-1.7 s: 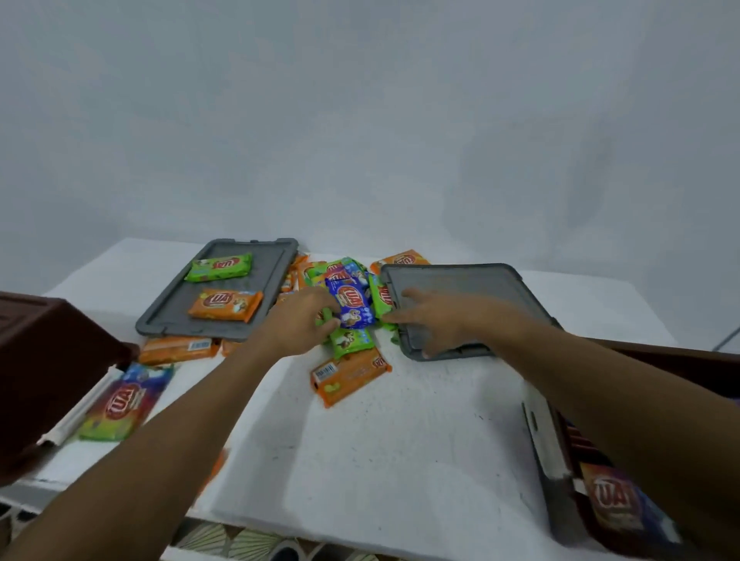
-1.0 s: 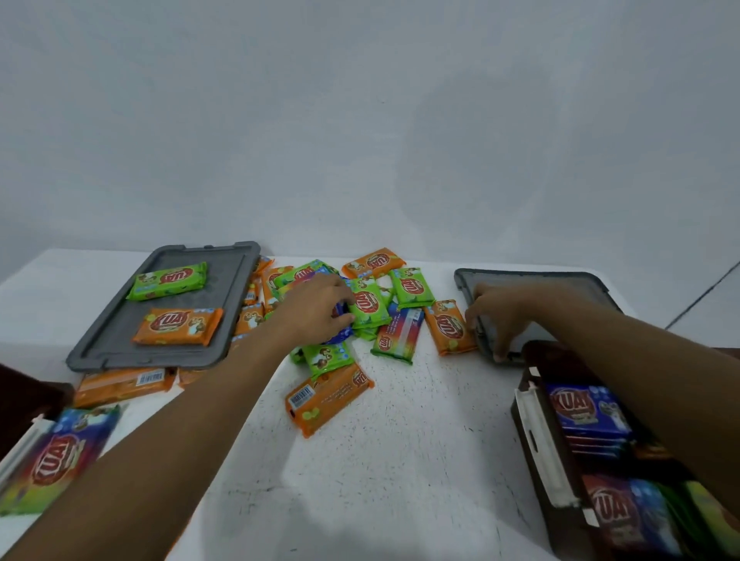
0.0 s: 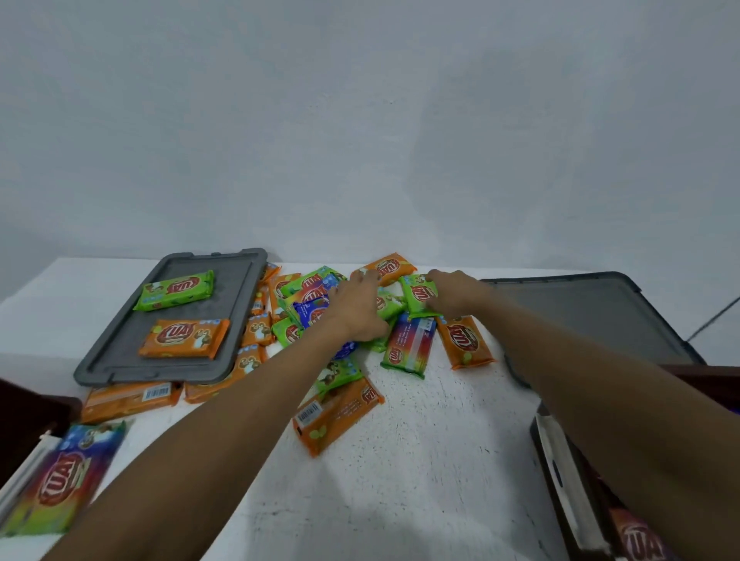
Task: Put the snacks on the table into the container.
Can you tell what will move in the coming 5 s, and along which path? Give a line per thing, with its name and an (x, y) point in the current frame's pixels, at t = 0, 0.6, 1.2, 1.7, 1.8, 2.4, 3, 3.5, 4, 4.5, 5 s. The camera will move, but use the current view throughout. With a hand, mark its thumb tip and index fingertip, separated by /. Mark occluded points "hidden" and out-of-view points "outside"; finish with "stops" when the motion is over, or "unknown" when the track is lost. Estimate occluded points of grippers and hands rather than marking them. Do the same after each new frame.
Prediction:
green snack packet: (384, 305) (349, 315) (504, 351) (671, 434) (688, 453) (658, 545) outside stops
green snack packet: (421, 294) (440, 289) (655, 334) outside outside outside outside stops
blue snack packet: (312, 309) (312, 309) (312, 309) (312, 309) (312, 309) (312, 309) (312, 309) (312, 309) (318, 314) (324, 320) (291, 306)
left hand: (386, 331)/(376, 274) (355, 336)/(349, 296) (516, 382)/(497, 310) (680, 480)/(661, 380) (692, 496)/(681, 400) (693, 557)/(669, 503) (633, 510)/(627, 502) (616, 484)/(591, 445) (424, 369)/(418, 367) (345, 345)/(295, 278) (300, 335)/(279, 285)
right hand: (427, 304)/(431, 285) (447, 286)/(453, 283) (630, 285)/(615, 279) outside outside outside outside/(717, 494) (721, 502)/(722, 465) (555, 379)/(559, 379) (380, 312)/(376, 298) (335, 325)/(349, 269)

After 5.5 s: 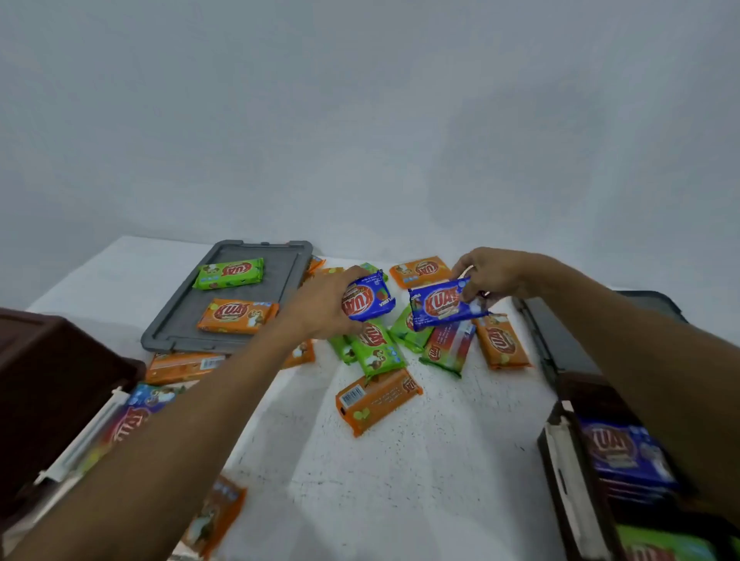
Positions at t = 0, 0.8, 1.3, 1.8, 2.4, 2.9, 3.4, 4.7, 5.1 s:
blue snack packet: (365, 297) (638, 388) (672, 448) (652, 462) (641, 450) (625, 443) stops
blue snack packet: (446, 302) outside outside outside outside outside stops
orange snack packet: (378, 400) (378, 400) (378, 400) (378, 400) (378, 400) (381, 388) (384, 375) (640, 414) (678, 558)
orange snack packet: (501, 341) (501, 341) (501, 341) (501, 341) (501, 341) (501, 341) (503, 340) outside outside
left hand: (370, 330)/(366, 270) (704, 389)/(648, 331) (677, 415)/(673, 403) (679, 497)/(665, 450) (676, 485)/(642, 429) (459, 404)/(449, 378) (391, 358)/(378, 358) (629, 410)/(648, 380) (712, 552)/(699, 524)
right hand: (458, 296)/(455, 283) outside outside outside outside (633, 366)/(618, 361) (517, 366)/(480, 304) outside outside

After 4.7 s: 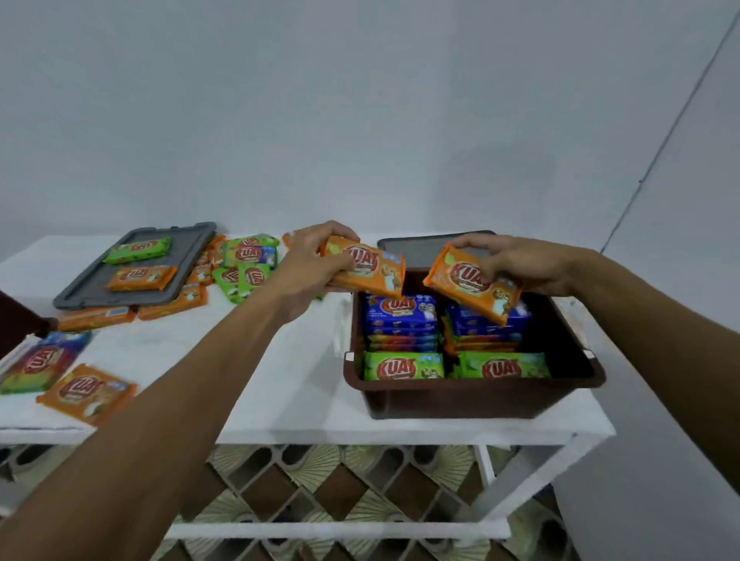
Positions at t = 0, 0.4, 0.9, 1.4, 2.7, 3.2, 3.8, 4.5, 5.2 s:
blue snack packet: (400, 309) (400, 309) (400, 309) (411, 316) (415, 314) (410, 310) (410, 310) (421, 318) (426, 332)
orange snack packet: (364, 266) (410, 360) (408, 371) stops
orange snack packet: (472, 282) (511, 360) (507, 370) (512, 375) (512, 375) (511, 376) (511, 375) (518, 372) (518, 372)
left hand: (355, 263)/(361, 241) (419, 346)/(422, 338) (422, 371)/(428, 362) (411, 342)/(413, 307) (418, 338)/(414, 304) (435, 369)/(426, 361) (429, 348)/(442, 357) (419, 326)/(428, 315) (428, 346)/(452, 326)
right hand: (483, 284)/(444, 257) (510, 354)/(488, 350) (511, 362)/(482, 354) (488, 341)/(481, 316) (475, 338)/(471, 309) (476, 362)/(459, 361) (476, 365)/(464, 370) (484, 323)/(454, 323) (501, 317)/(466, 298)

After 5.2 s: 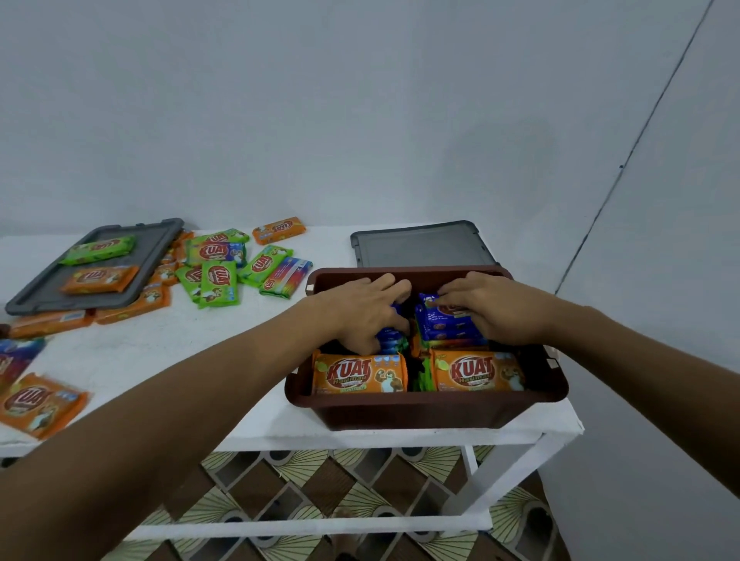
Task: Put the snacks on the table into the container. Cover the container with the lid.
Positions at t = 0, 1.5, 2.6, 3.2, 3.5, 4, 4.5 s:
gray plastic lid: (421, 246) (421, 246) (420, 248) (405, 192) (414, 223) (417, 314) (419, 316)
blue snack packet: (387, 330) (371, 312) (360, 311) (360, 311) (360, 311) hidden hidden
left hand: (388, 344)/(416, 323) (378, 333)/(395, 290) (370, 237)/(361, 242) (317, 168)/(327, 182) (312, 187)/(308, 191) (346, 300)/(305, 264) (343, 303)/(310, 278)
right hand: (464, 313)/(430, 294) (423, 339)/(404, 314) (464, 246)/(470, 243) (502, 168)/(486, 192) (498, 198)/(496, 202) (496, 284)/(516, 252) (497, 290)/(522, 274)

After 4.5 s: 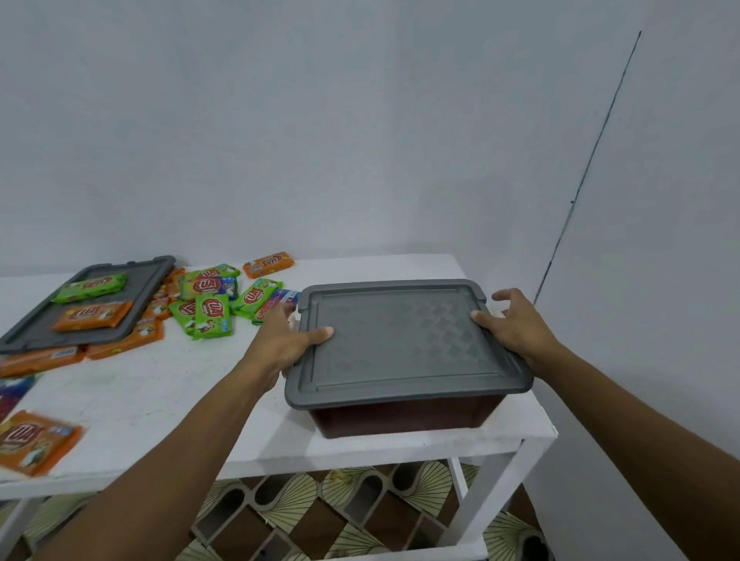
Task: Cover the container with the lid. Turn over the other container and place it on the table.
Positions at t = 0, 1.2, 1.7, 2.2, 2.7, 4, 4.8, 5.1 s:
gray plastic lid: (404, 340) (397, 310) (404, 285) stops
brown plastic container: (409, 414) (399, 376) (397, 342) stops
orange snack packet: (35, 442) (35, 442) (35, 442) (35, 442) (73, 408) (178, 366) stops
rainbow snack packet: (12, 393) (12, 393) (12, 393) (12, 393) (7, 394) (85, 379) (79, 381) (79, 381)
left hand: (334, 327)/(303, 306) (306, 307)/(289, 296) (267, 342)/(267, 328) (29, 409)/(33, 384) (49, 391)/(45, 356) outside outside outside
right hand: (470, 311)/(492, 296) (395, 318)/(404, 316) (317, 344)/(317, 319) (92, 419)/(103, 386) (72, 432)/(88, 397) outside/(30, 370) outside outside

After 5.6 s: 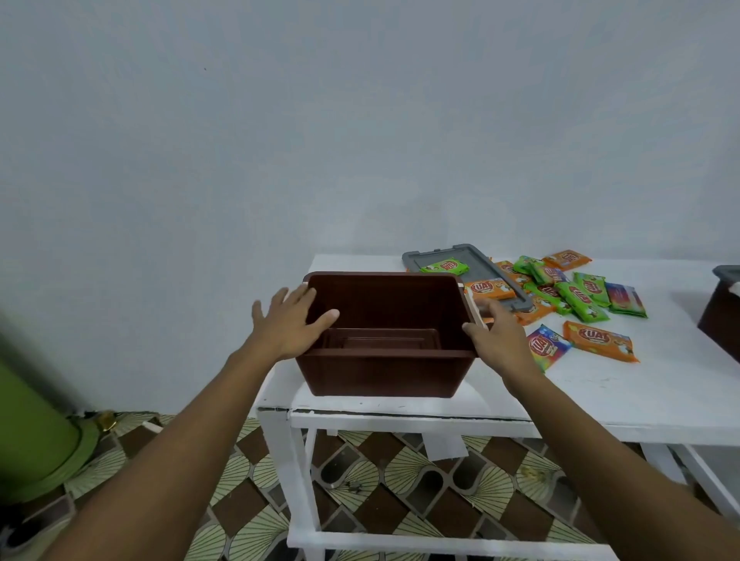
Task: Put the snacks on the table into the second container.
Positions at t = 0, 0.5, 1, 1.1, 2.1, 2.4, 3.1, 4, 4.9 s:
brown plastic container: (387, 333) (398, 337) (404, 328) stops
green snack packet: (444, 267) (444, 267) (446, 266) (445, 268) (419, 230) (391, 225) (360, 340) (361, 334) (381, 332)
orange snack packet: (489, 289) (489, 289) (488, 285) (484, 287) (475, 247) (453, 249) (420, 341) (422, 333) (436, 336)
left hand: (334, 307)/(313, 285) (356, 302)/(343, 285) (433, 265)/(432, 257) (444, 266)/(442, 257) (429, 241)/(423, 215) (396, 215)/(386, 201) (351, 308)/(356, 310) (380, 330)/(382, 312) (577, 352)/(560, 331)
right hand: (463, 319)/(474, 298) (487, 303)/(494, 301) (506, 294)/(499, 283) (501, 293)/(494, 278) (469, 259)/(474, 235) (445, 264)/(447, 234) (422, 347)/(419, 325) (424, 325)/(422, 310) (609, 363)/(623, 345)

